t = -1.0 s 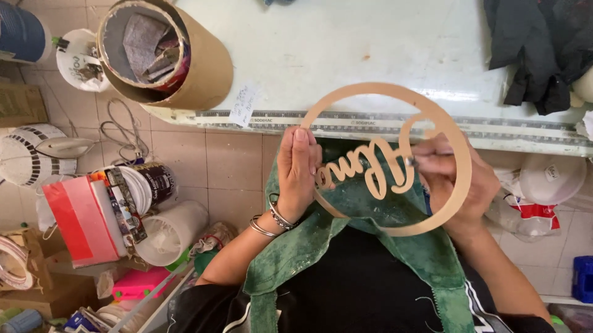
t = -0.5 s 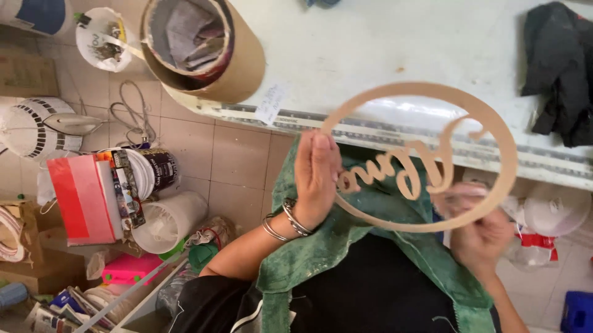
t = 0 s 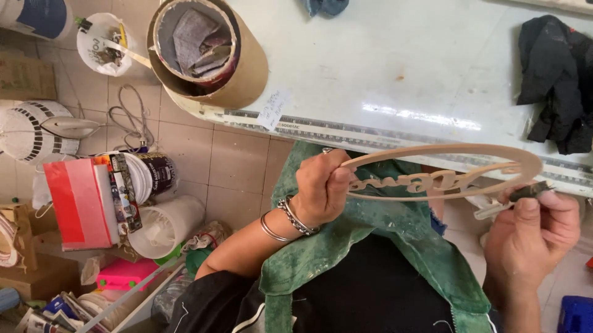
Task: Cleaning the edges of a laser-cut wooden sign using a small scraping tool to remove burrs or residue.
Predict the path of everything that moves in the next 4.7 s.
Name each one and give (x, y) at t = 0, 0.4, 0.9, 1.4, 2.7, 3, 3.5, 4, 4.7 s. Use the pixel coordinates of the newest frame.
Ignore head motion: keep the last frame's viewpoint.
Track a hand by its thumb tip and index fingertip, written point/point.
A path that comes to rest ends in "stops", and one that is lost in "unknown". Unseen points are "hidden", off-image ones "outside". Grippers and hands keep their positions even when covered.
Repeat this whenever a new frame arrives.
round wooden "Alma" sign: (437, 172) (463, 97) (435, 81) (420, 105) (418, 165) (410, 180) (412, 178) (410, 174) (414, 179)
small dark scraping tool: (521, 196) (521, 193) (516, 166) (543, 133) (513, 145) (478, 159) (493, 165) (488, 184) (424, 224)
left hand: (341, 175)/(349, 166) (343, 134)/(354, 129) (392, 170)/(378, 168) (413, 191)/(395, 200) (326, 179)/(312, 160) (401, 137)/(392, 134) (399, 134)/(377, 144) (390, 131)/(368, 143) (363, 139)/(354, 158)
right hand: (529, 202)/(544, 203) (530, 202)/(542, 197) (528, 179)/(528, 137) (562, 139)/(532, 113) (519, 151)/(500, 162) (481, 163)/(476, 175) (494, 170)/(480, 172) (490, 192)/(473, 186) (458, 215)/(451, 213)

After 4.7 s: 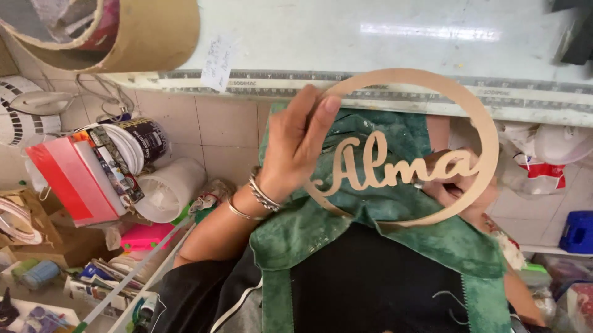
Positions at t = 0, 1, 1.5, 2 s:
round wooden "Alma" sign: (398, 148) (401, 140) (383, 152) (382, 134)
small dark scraping tool: (420, 184) (428, 154) (409, 167) (406, 158)
left hand: (327, 102)/(321, 126) (437, 110)/(439, 52) (402, 148)/(393, 107) (364, 126)/(386, 120)
right hand: (461, 170)/(451, 169) (435, 153)/(434, 142) (386, 112)/(386, 114) (409, 148)/(409, 141)

